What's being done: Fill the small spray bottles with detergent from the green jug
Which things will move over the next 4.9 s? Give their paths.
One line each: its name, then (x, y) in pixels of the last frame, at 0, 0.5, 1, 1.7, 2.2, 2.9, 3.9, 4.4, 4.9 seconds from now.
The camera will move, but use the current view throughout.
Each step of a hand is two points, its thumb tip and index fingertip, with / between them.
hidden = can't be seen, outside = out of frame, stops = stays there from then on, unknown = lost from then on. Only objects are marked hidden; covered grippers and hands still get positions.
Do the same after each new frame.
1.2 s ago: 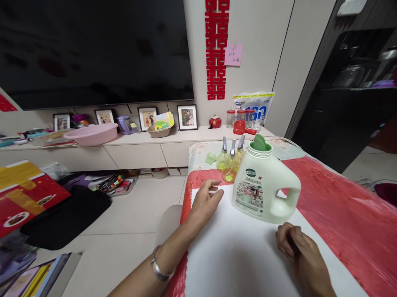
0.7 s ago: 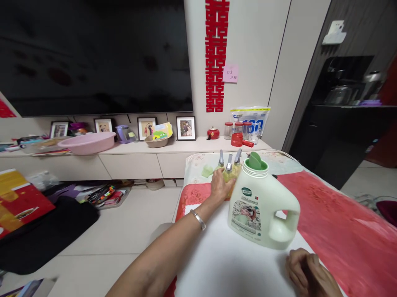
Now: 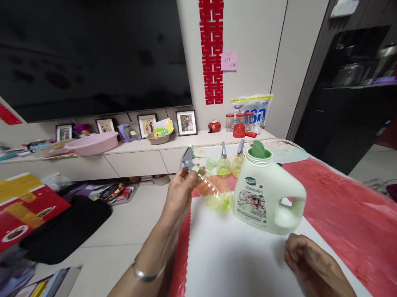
yellow translucent spray bottle: (216, 194) (256, 269) (256, 265) (254, 258) (253, 267) (252, 257) (252, 251) stops
grey spray head with tube: (189, 159) (218, 215) (221, 215) (218, 213) (217, 214) (214, 213) stops
left hand: (198, 169)/(198, 166) (227, 232)/(233, 213) (228, 230)/(231, 215) (228, 226)/(229, 211) (224, 227)/(230, 212) (225, 228)/(227, 211) stops
right hand: (301, 246)/(286, 250) (278, 264)/(244, 238) (275, 259)/(246, 242) (272, 265)/(251, 230) (275, 257)/(245, 235) (272, 259)/(247, 233) (278, 251)/(253, 227) (267, 271)/(254, 228) (268, 270)/(254, 228)

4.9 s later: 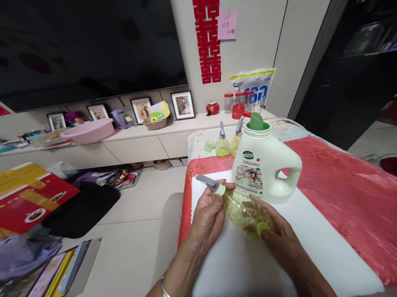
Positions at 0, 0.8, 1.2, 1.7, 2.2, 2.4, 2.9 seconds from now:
yellow translucent spray bottle: (248, 214) (251, 226) (263, 222) (270, 218) (261, 213) (257, 208) (231, 192)
grey spray head with tube: (211, 184) (192, 165) (177, 149) (210, 165) (213, 169) stops
left hand: (222, 194)/(223, 182) (201, 171)/(202, 162) (187, 151)/(191, 151) (216, 170)/(213, 175) (264, 223)/(255, 188) (274, 234)/(254, 188) (238, 201)/(223, 178)
right hand: (261, 229)/(250, 198) (265, 239)/(248, 202) (278, 232)/(256, 198) (295, 229)/(263, 194) (279, 236)/(258, 194) (273, 226)/(258, 196) (305, 198)/(314, 189)

